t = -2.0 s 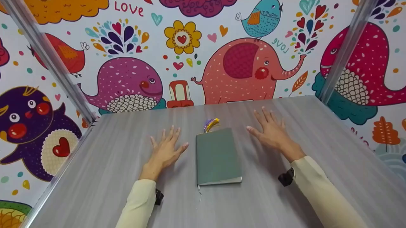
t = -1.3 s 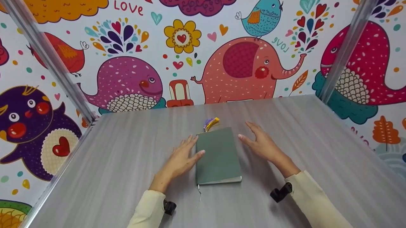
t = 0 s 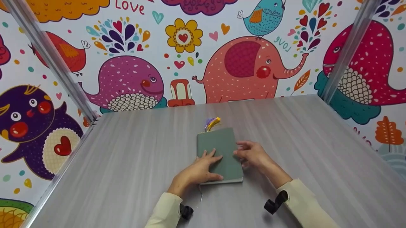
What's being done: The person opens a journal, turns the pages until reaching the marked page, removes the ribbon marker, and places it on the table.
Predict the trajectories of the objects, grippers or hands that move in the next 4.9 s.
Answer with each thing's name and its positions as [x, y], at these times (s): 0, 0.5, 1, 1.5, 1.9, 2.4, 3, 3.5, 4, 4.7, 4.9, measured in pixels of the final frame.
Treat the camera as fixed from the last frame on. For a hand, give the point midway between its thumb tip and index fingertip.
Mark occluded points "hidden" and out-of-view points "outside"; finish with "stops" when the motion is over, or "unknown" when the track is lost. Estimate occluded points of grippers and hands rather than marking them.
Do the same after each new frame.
green hardcover journal: [219, 156] [219, 156] [219, 155] [219, 153] [217, 155] [216, 157] [204, 156] [202, 157] stops
left hand: [223, 169] [223, 172] [223, 172] [220, 166] [213, 162] [200, 160] [177, 158] [177, 166] [191, 170] [202, 170] [202, 170]
right hand: [235, 150] [236, 151] [234, 148] [231, 144] [225, 150] [224, 165] stops

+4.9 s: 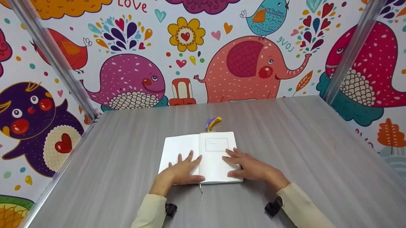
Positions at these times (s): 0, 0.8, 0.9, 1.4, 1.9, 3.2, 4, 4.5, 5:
right hand: [225, 168] [228, 175] [228, 175] [230, 173] [235, 157] [236, 154] [235, 152] [230, 146] [213, 148]

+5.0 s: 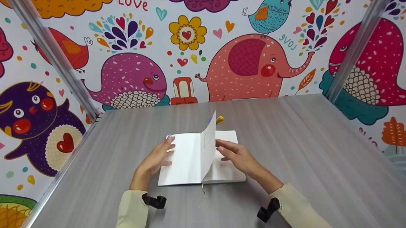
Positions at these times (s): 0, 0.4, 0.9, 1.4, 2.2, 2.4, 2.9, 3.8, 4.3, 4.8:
left hand: [173, 140] [171, 139] [170, 139] [169, 144] [175, 153] [178, 157] [183, 163] stops
right hand: [215, 147] [202, 157] [194, 169] [193, 174] [196, 178] [196, 179] [198, 180] [206, 179] [221, 177] [227, 177]

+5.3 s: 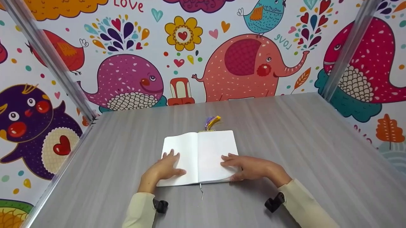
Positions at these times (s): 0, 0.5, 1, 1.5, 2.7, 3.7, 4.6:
right hand: [225, 175] [229, 168] [233, 154] [229, 151] [229, 145] [210, 139] [187, 163]

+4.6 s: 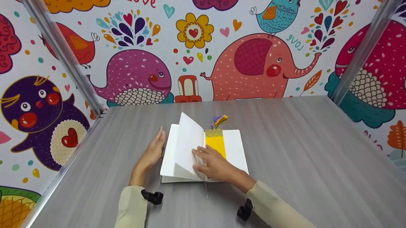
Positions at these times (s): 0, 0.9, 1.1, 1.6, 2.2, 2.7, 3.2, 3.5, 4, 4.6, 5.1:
yellow bookmark with purple ribbon: [216, 148] [216, 148] [216, 148] [216, 148] [216, 148] [216, 148] [217, 154] [217, 154] [217, 154] [235, 138] [253, 127]
left hand: [162, 133] [187, 153] [187, 159] [187, 163] stops
right hand: [193, 161] [192, 172] unknown

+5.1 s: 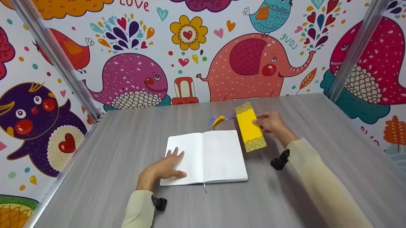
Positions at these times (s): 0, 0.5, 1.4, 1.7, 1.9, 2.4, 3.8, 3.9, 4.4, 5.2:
yellow bookmark with purple ribbon: [250, 127] [259, 121] [263, 148] [266, 151] stops
right hand: [255, 122] [265, 117] [267, 142] [270, 148] [271, 150] [271, 150] [229, 164] [227, 169] [227, 176] [228, 176]

